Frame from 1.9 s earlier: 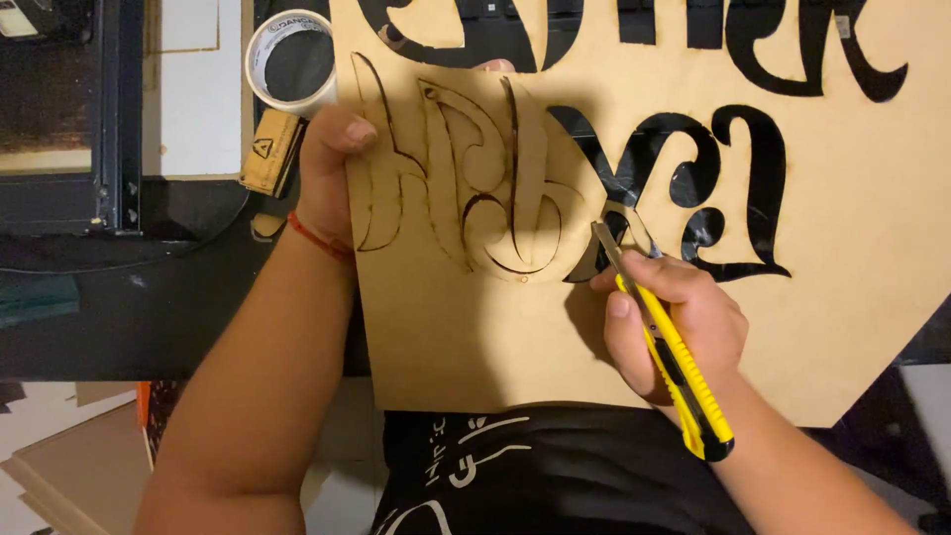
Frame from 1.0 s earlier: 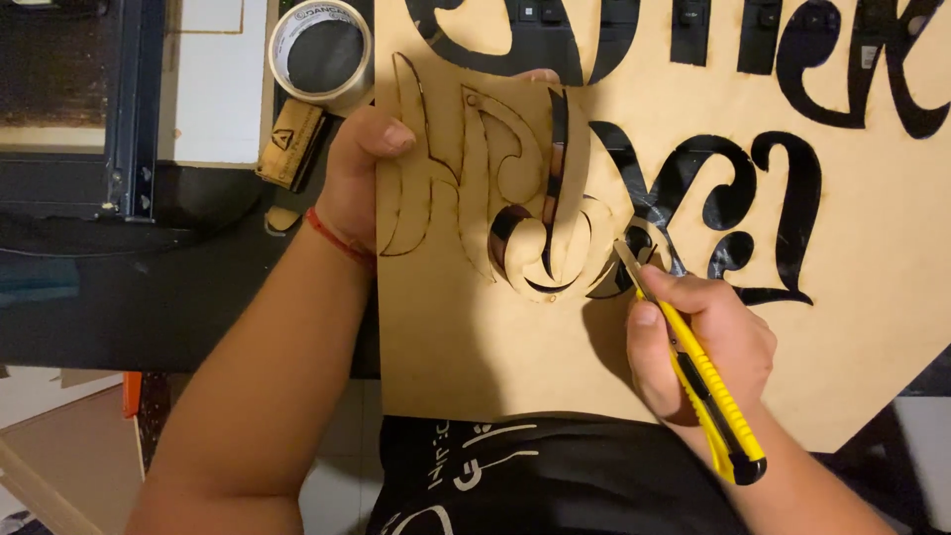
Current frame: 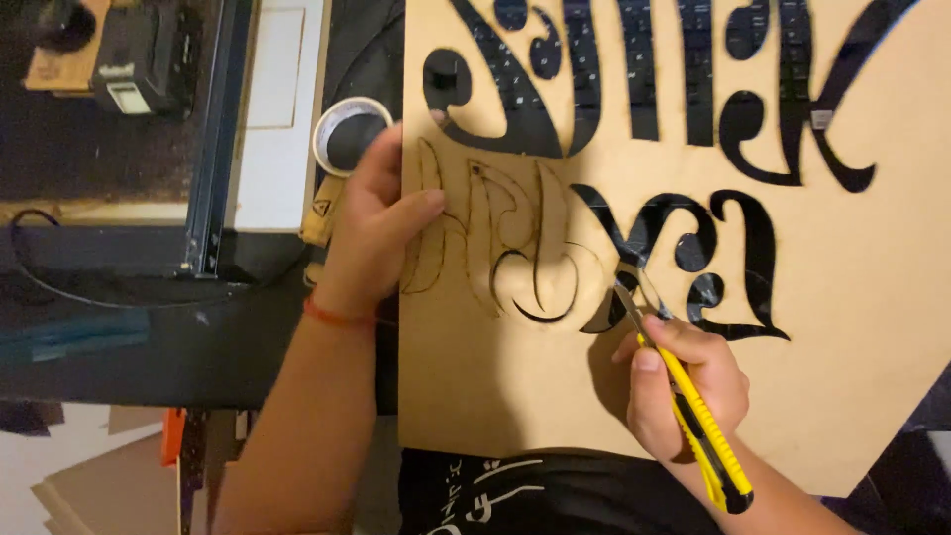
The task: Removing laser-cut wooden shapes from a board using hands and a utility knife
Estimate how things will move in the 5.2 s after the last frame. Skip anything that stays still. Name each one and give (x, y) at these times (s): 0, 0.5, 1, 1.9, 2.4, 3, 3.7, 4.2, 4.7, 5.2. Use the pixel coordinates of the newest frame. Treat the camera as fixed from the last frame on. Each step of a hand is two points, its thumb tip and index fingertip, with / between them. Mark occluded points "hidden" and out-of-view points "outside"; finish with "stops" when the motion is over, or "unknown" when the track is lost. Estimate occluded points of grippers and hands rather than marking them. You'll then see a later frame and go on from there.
large laser-cut wooden board: (654, 226) (653, 221) (653, 221) (653, 221) (653, 221) (653, 221) (643, 212) (713, 211) (610, 210) (622, 192)
yellow utility knife: (691, 409) (686, 412) (691, 405) (681, 402) (677, 397) (768, 366) outside outside (907, 362) (590, 372)
wooden letter P cutout: (548, 260) (548, 260) (564, 239) (545, 254) (526, 252) (627, 306) outside hidden hidden hidden
wooden letter K cutout: (458, 230) (458, 230) (458, 230) (458, 230) (458, 230) (458, 230) (457, 201) (517, 208) (458, 233) (477, 221)
left hand: (441, 198)/(442, 131) (526, 238)/(490, 146) (562, 244)/(558, 172) (558, 281)/(530, 150) (541, 281)/(500, 153) (556, 255)/(636, 269) (462, 267)/(449, 250) (485, 250)/(472, 192) (451, 261)/(458, 254) (440, 231)/(442, 275)
right hand: (649, 351)/(650, 325) (649, 361)/(660, 334) (650, 354)/(659, 330) (634, 354)/(644, 324) (634, 351)/(648, 320) (695, 348)/(747, 335) outside unknown

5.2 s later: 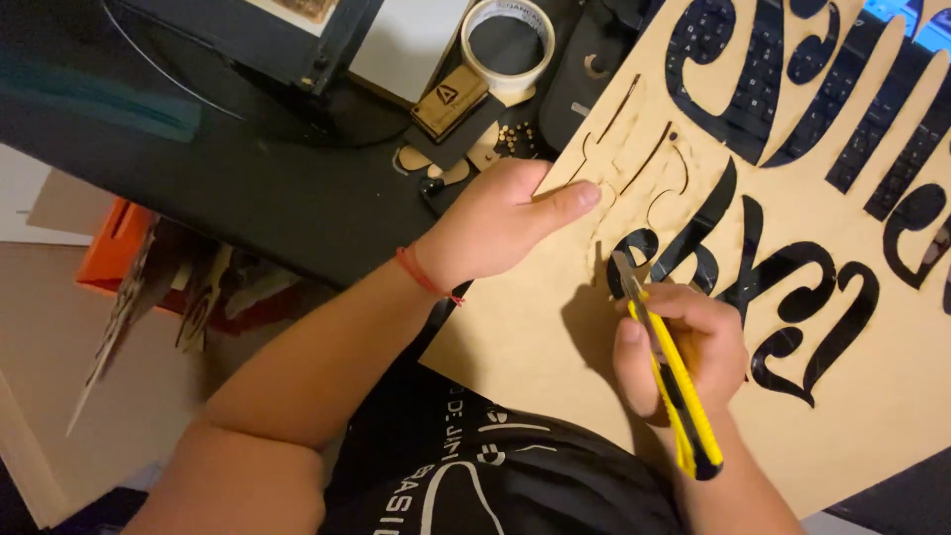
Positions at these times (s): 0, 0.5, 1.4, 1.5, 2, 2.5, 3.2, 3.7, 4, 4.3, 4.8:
large laser-cut wooden board: (773, 223) (757, 211) (746, 212) (745, 214) (743, 214) (740, 213) (738, 216) (741, 217) (741, 217) (756, 213) (768, 214)
yellow utility knife: (670, 372) (635, 349) (629, 356) (629, 358) (627, 361) (625, 360) (623, 363) (632, 379) (638, 389) (669, 383) (663, 387)
wooden letter K cutout: (624, 186) (612, 169) (609, 176) (610, 176) (606, 175) (603, 174) (604, 175) (608, 174) (607, 174) (604, 178) (629, 173)
left hand: (583, 179)/(551, 222) (578, 174)/(542, 214) (574, 175)/(537, 213) (573, 175)/(539, 211) (572, 176)/(535, 213) (579, 177)/(524, 205) (581, 179)/(525, 205) (580, 182)/(523, 204) (580, 178)/(521, 204) (567, 175)/(518, 203) (572, 166)/(568, 197)
right hand: (627, 321)/(657, 290) (603, 290)/(629, 290) (605, 296)/(621, 304) (602, 297)/(614, 303) (605, 298)/(612, 311) (606, 312)/(622, 318) (606, 314)/(609, 322) (602, 330)/(609, 336) (603, 344)/(613, 349) (649, 345)/(655, 342) (623, 350)/(625, 321)

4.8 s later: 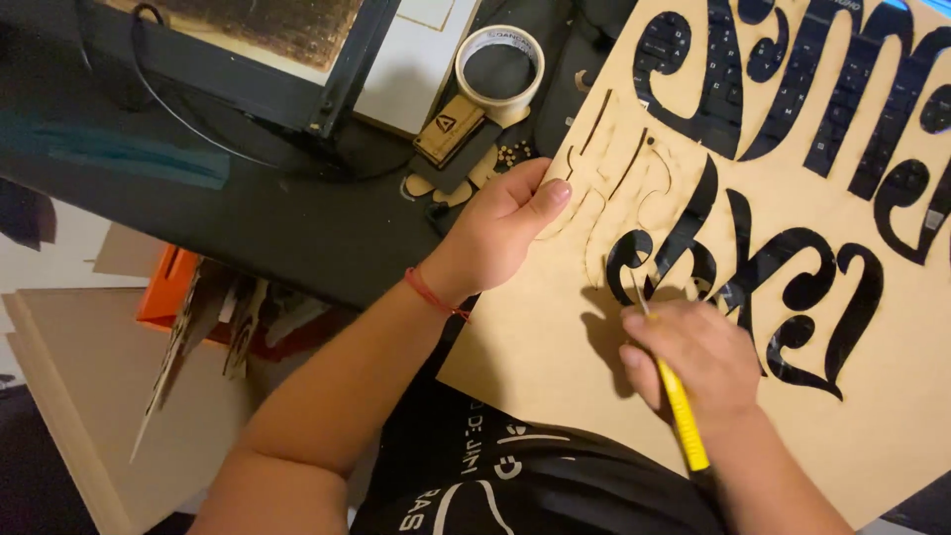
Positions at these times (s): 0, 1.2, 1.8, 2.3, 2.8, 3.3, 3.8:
large laser-cut wooden board: (761, 211) (730, 208) (743, 203) (748, 210) (742, 218) (752, 226) (773, 225)
yellow utility knife: (672, 386) (737, 261) (866, 207) (762, 196) (726, 154) (726, 166) (721, 173)
left hand: (564, 183)/(564, 212) (580, 205)/(560, 219) (582, 213)/(539, 212) (585, 202)/(593, 203) (585, 194)/(614, 196) (563, 180)/(593, 189) (564, 213)/(576, 180)
right hand: (632, 354)/(630, 325) (652, 232)/(650, 210) (878, 197)/(853, 132) (676, 149)/(703, 133) (678, 137)/(682, 104) (669, 145)/(688, 113) (698, 136)/(713, 115)

